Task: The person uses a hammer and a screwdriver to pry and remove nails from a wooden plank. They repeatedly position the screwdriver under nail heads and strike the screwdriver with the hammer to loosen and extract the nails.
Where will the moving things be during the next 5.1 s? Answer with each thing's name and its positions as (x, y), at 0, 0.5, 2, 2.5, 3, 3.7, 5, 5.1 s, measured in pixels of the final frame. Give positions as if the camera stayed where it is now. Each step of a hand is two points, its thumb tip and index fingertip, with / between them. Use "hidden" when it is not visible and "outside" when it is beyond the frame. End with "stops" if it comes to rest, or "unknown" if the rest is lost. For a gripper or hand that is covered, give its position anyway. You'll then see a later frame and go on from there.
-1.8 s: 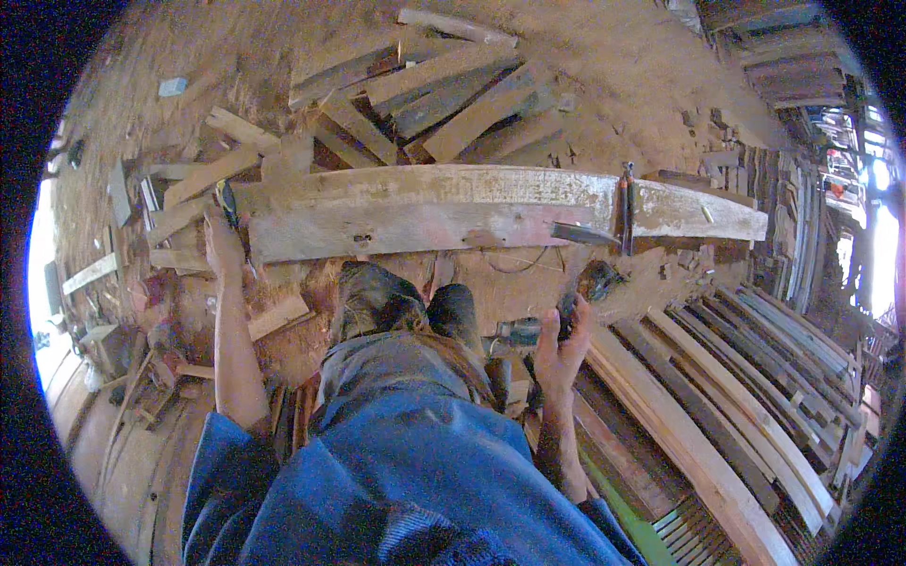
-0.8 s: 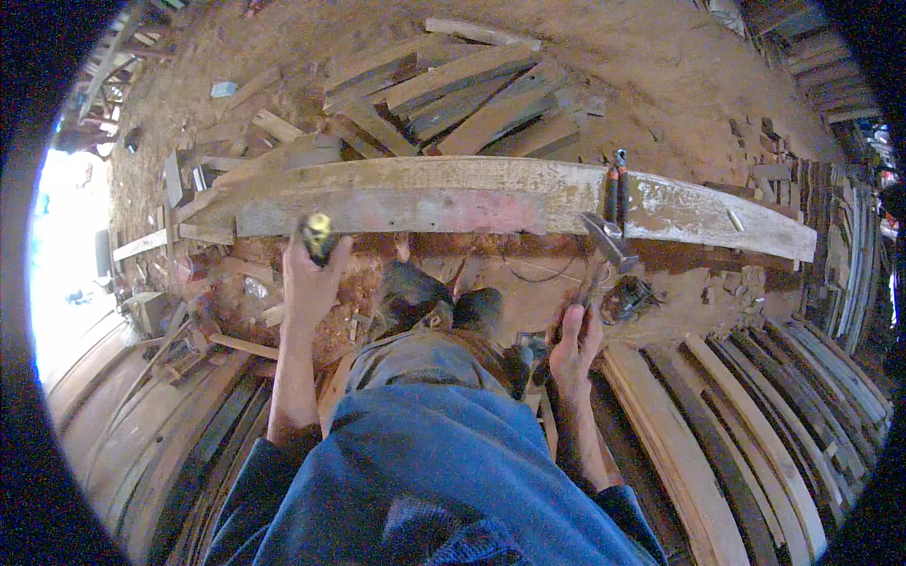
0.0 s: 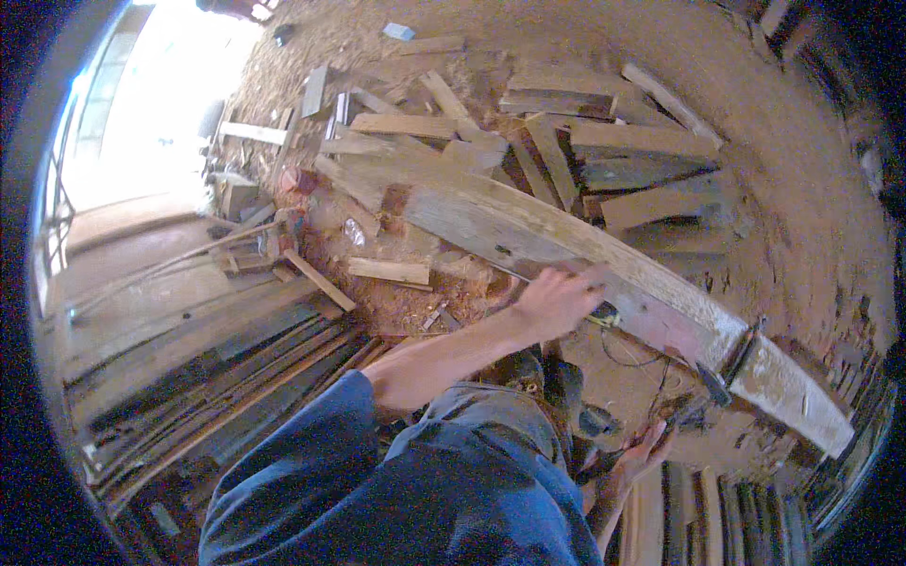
hammer with dark handle: (679, 415) (668, 400) (632, 377) (617, 357) (687, 391) (695, 434) (705, 402) (740, 549)
black and yellow screwdriver: (597, 313) (507, 253) (480, 247) (481, 244) (579, 343) (639, 315) (623, 275) (631, 276)
gray plank with pink paint: (559, 275) (487, 240) (487, 237) (482, 220) stops
left hand: (577, 306)/(593, 292) (499, 257)/(512, 242) (468, 245)/(483, 226) (475, 247)/(485, 226) (568, 336)/(588, 311) (635, 327)/(647, 287) (631, 285)/(628, 266) (634, 288)/(632, 269)
right hand: (663, 422)/(663, 415) (644, 415)/(646, 408) (596, 379)/(609, 369) (594, 377)/(608, 371) (641, 414)/(659, 403) (663, 447)/(669, 438) (662, 449)/(672, 435) (702, 527)/(695, 503)

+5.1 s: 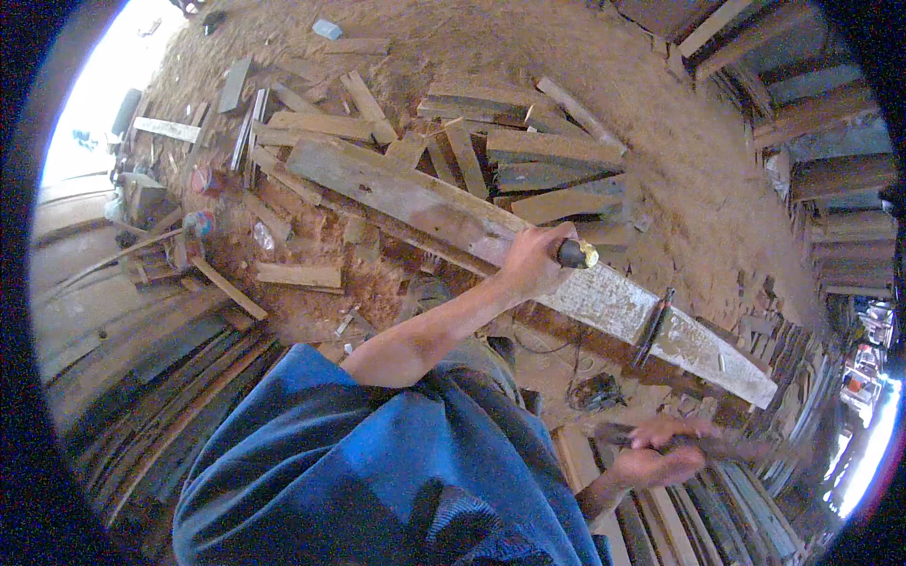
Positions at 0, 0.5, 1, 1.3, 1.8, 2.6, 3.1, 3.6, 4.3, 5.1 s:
hammer with dark handle: (715, 447) (690, 439) (605, 337) (685, 443) (620, 330) (643, 265) (643, 257) (665, 281) (644, 295) (598, 297)
black and yellow screwdriver: (568, 253) (567, 253) (563, 253) (563, 253) (558, 249) (549, 267) (560, 249) (463, 203) (438, 185) (433, 172)
left hand: (570, 263)/(568, 247) (567, 265)/(569, 246) (570, 268)/(571, 237) (562, 271)/(563, 243) (561, 269)/(569, 236) (577, 279)/(579, 266) (560, 244)/(559, 226) (486, 211)/(461, 193) (458, 199)/(442, 188) (460, 163)/(446, 165)
right hand: (674, 439)/(660, 424) (661, 431)/(642, 415) (596, 385)/(602, 380) (648, 414)/(639, 400) (599, 350)/(601, 345) (589, 272)/(606, 287) (603, 283)/(618, 286) (636, 303)/(643, 306) (613, 310)/(617, 307) (569, 321)/(560, 327)

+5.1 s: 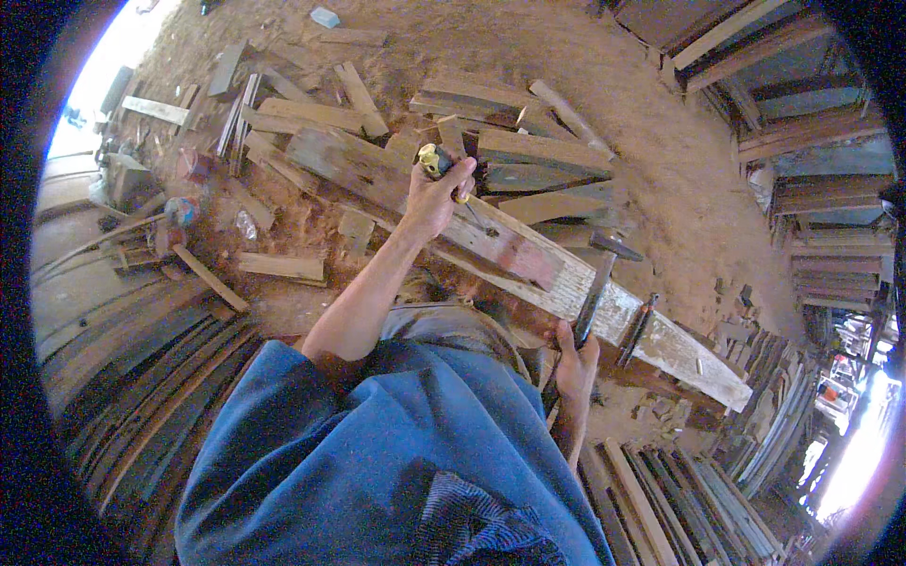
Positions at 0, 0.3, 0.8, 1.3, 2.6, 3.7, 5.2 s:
hammer with dark handle: (592, 300) (593, 300) (595, 288) (778, 356) (652, 200) (589, 270) (574, 274)
black and yellow screwdriver: (442, 170) (444, 169) (471, 181) (503, 189) (513, 186) hidden (434, 208)
left hand: (469, 163)/(454, 164) (471, 164)/(454, 167) (504, 187)/(489, 189) (533, 198)/(515, 209) (533, 204)/(527, 198) (517, 204)/(511, 184) (429, 216)/(426, 196)
right hand: (564, 321)/(554, 328) (566, 323)/(557, 328) (573, 324)/(562, 328) (635, 333)/(642, 292) (680, 270)/(709, 266) (557, 271)/(564, 282) (544, 276)/(550, 283)

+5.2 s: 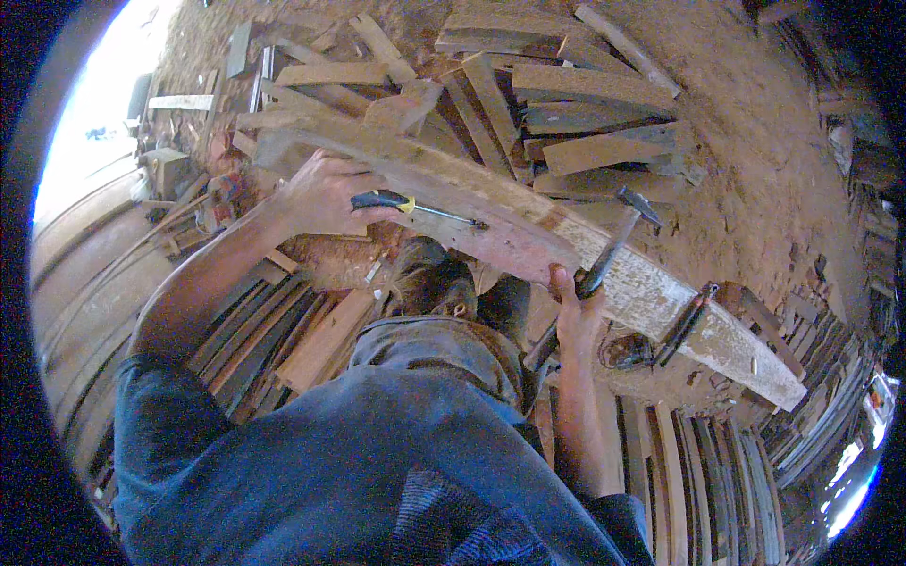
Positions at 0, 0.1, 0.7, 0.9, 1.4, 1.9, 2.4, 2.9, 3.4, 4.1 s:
black and yellow screwdriver: (396, 202) (395, 203) (409, 207) (407, 200) (424, 287) (405, 268) (386, 247) (430, 226) (422, 177) (395, 186)
left hand: (390, 215)/(386, 189) (388, 218)/(385, 195) (402, 218)/(401, 190) (401, 216)/(396, 192) (411, 292)/(407, 268) (398, 274)/(391, 249) (376, 263)/(378, 235) (404, 247)/(400, 225) (407, 185)/(410, 160) (384, 190)/(392, 155)

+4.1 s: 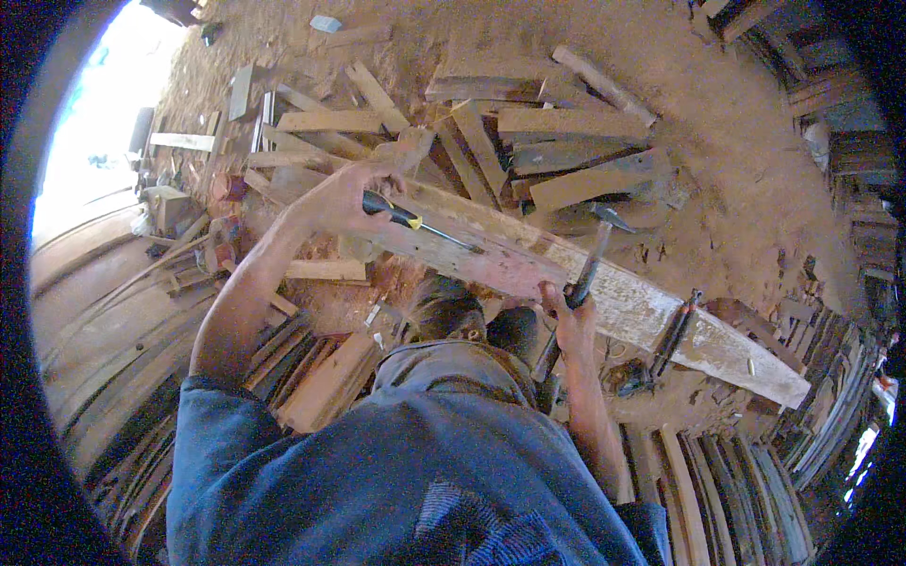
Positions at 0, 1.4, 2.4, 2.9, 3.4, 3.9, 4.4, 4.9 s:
hammer with dark handle: (586, 275) (630, 365) (607, 360) (641, 374) (638, 388) (636, 389) (672, 423) (618, 359)
black and yellow screwdriver: (402, 215) (572, 300) (569, 270) (584, 281) (580, 291) (576, 281) (565, 262) (563, 265)
left hand: (392, 219)/(399, 189) (575, 317)/(575, 281) (566, 282)/(567, 257) (573, 288)/(576, 274) (580, 303)/(582, 270) (573, 302)/(577, 261) (573, 268)/(561, 251) (569, 278)/(563, 258)
right hand: (548, 286)/(558, 294) (596, 371)/(593, 369) (583, 401)/(596, 389) (607, 403)/(606, 393) (609, 413)/(607, 404) (602, 414)/(607, 398) (613, 438)/(621, 412) (580, 409)/(611, 394)

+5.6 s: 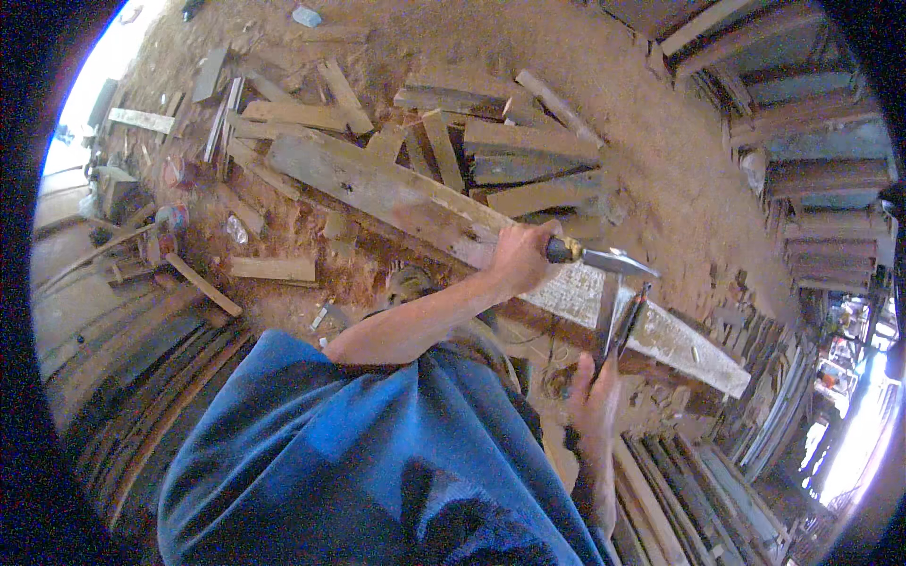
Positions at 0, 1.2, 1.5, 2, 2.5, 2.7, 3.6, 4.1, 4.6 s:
hammer with dark handle: (604, 321) (627, 335) (604, 311) (593, 321) (670, 254) (581, 227) (592, 179) (665, 183) (548, 244)
black and yellow screwdriver: (555, 250) (502, 165) (419, 162) (423, 167) (489, 194) (499, 196) (482, 187) (479, 189) (424, 176)
left hand: (558, 256)/(551, 237) (522, 173)/(510, 164) (452, 152)/(441, 157) (452, 158)/(440, 172) (520, 212)/(503, 212) (530, 207)/(518, 205) (518, 206)/(502, 202) (513, 203)/(497, 197) (448, 164)/(439, 169)
right hand: (598, 363)/(610, 358) (603, 358)/(597, 362) (580, 346)/(577, 348) (566, 353)/(562, 351) (639, 321)/(643, 297) (571, 292)/(600, 262) (601, 246)/(619, 219) (635, 240)/(624, 247) (512, 266)/(534, 261)

